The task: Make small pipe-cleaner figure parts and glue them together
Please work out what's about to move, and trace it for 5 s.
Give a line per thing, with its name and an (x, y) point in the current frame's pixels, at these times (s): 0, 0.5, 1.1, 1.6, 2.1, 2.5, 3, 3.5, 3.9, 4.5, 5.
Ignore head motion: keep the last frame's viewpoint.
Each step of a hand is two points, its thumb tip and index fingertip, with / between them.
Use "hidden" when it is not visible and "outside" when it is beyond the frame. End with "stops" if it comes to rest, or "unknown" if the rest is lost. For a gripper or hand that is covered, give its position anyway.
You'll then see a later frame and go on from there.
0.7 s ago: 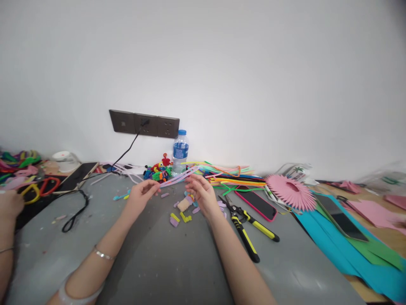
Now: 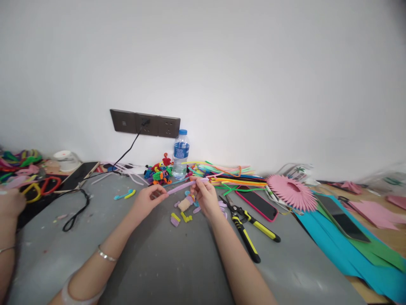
folded lilac pipe cleaner: (183, 186) (183, 176) (179, 182) (179, 184) (183, 185) (187, 190) (189, 192) stops
black and yellow pliers: (247, 225) (247, 225) (242, 223) (264, 231) (266, 245) (226, 240) (225, 231) (225, 232) (222, 237) (208, 236) (206, 237)
right hand: (197, 180)/(192, 182) (217, 171)/(214, 167) (239, 235)/(245, 212) (264, 244)/(263, 223) (273, 256)/(251, 247) (238, 248)/(211, 243) (233, 234)/(213, 229) (231, 234)/(212, 230) (230, 238)/(210, 236) (201, 243)/(198, 237) (195, 246)/(197, 237)

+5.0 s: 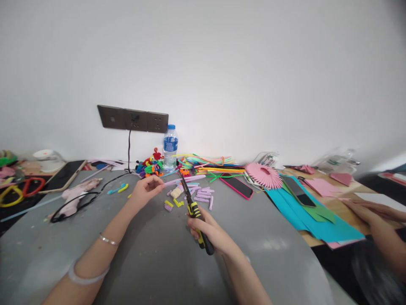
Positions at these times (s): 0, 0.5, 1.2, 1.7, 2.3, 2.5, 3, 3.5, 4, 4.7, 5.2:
folded lilac pipe cleaner: (181, 180) (176, 183) (180, 182) (179, 183) (180, 182) (182, 182) (180, 182) (179, 182) (173, 176) (177, 179) (137, 159)
black and yellow pliers: (196, 214) (191, 215) (187, 218) (187, 218) (190, 217) (190, 217) (189, 217) (189, 217) (191, 217) stops
left hand: (166, 186)/(162, 187) (168, 189)/(166, 185) (169, 188)/(169, 193) (168, 188)/(167, 197) (166, 186)/(167, 198) (165, 184)/(166, 196) (165, 184)/(166, 192) (163, 183)/(165, 189) (157, 178)/(161, 186) (166, 185)/(164, 191) (135, 167)/(136, 173)
right hand: (188, 221)/(189, 216) (183, 222)/(187, 218) (182, 227)/(182, 220) (182, 228)/(182, 220) (183, 225)/(185, 220) (183, 226)/(184, 220) (183, 226)/(185, 220) (183, 226)/(185, 220) (184, 225)/(185, 221) (186, 224)/(182, 217) (187, 222)/(183, 216)

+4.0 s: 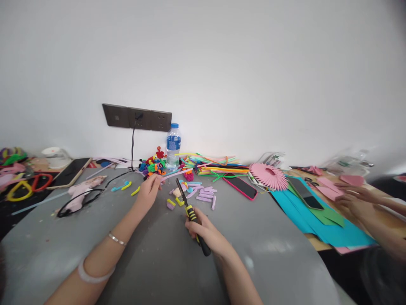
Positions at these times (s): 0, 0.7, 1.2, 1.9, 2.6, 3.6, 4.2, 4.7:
folded lilac pipe cleaner: (175, 175) (180, 178) (140, 157) (118, 151) (139, 149) (170, 182) stops
black and yellow pliers: (193, 216) (194, 215) (195, 214) (195, 214) (196, 213) (236, 205) (247, 203) (247, 203)
left hand: (160, 177)/(164, 184) (168, 184)/(166, 189) (138, 165)/(139, 171) (117, 163)/(118, 168) (144, 168)/(140, 167) (163, 182)/(163, 178) (181, 172)/(185, 169) (197, 159)/(198, 160)
right hand: (186, 224)/(187, 219) (187, 223)/(184, 215) (189, 221)/(185, 215) (190, 221)/(185, 215) (191, 220)/(186, 214) (235, 195)/(237, 190) (203, 162)/(199, 159) (204, 161)/(201, 159)

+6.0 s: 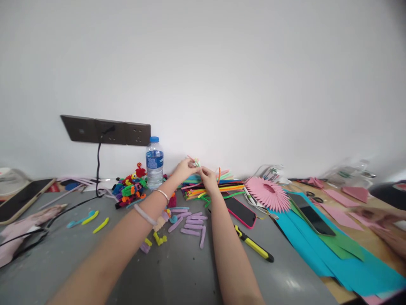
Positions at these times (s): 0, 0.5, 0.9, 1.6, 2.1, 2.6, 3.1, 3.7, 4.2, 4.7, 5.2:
bunch of mint and pink pipe cleaners: (203, 171) (204, 172) (203, 172) (200, 171) (198, 167) (164, 135) (153, 183) (164, 178) (245, 156) (175, 150) (185, 141)
pale yellow pipe cleaners: hidden hidden hidden hidden hidden (159, 134) (150, 184) (158, 187) (175, 189) (193, 183) hidden
left hand: (200, 169)/(198, 165) (196, 167)/(190, 159) (200, 173)/(197, 165) (200, 171)/(200, 173) (192, 155)/(196, 157) (135, 132)/(141, 134) (127, 178)/(134, 180) (137, 182)/(139, 185) (139, 170)/(141, 177) (187, 162)/(187, 164) unknown
right hand: (197, 169)/(193, 170) (197, 169)/(193, 168) (197, 171)/(193, 169) (196, 174)/(198, 172) (200, 173)/(199, 173) (204, 172)/(202, 171) (177, 175)/(175, 160) (162, 185)/(171, 195) (236, 146)/(232, 159) (174, 146)/(174, 159) (181, 141)/(187, 150)

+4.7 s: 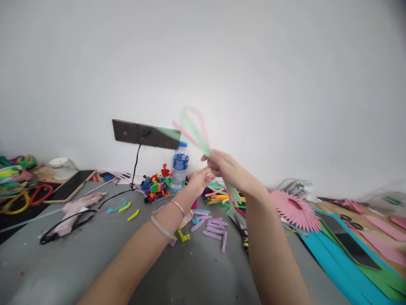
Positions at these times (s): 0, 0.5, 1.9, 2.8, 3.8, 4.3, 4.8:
bunch of mint and pink pipe cleaners: (208, 154) (215, 146) (161, 170) (98, 176) stops
pale yellow pipe cleaners: (217, 186) hidden (223, 201) stops
bunch of long lilac pipe cleaners: hidden hidden hidden hidden (92, 201) (94, 199) (134, 165)
right hand: (212, 150)/(208, 162) (215, 146)/(219, 155) (168, 177)/(167, 181) (110, 173)/(109, 159) (161, 181)/(157, 183) (82, 197)/(105, 181) (130, 166)/(125, 169)

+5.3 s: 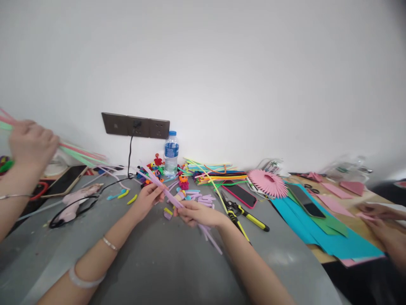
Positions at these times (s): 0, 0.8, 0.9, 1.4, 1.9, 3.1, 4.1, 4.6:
bunch of long lilac pipe cleaners: (180, 206) (172, 191) (172, 190) (169, 185) (169, 186) (188, 182) (214, 165) (218, 170)
left hand: (164, 186)/(167, 189) (162, 184)/(159, 184) (162, 183)/(159, 183) (166, 187)/(166, 184) (166, 187)/(165, 185) (161, 186)/(166, 185) (161, 182)/(162, 182) (160, 182)/(161, 183)
right hand: (177, 208)/(178, 216) (182, 201)/(181, 203) (184, 200)/(183, 203) (178, 187)/(185, 196) (181, 188)/(187, 196) (195, 190)/(194, 199) (221, 165)/(216, 164) (210, 171)/(204, 166)

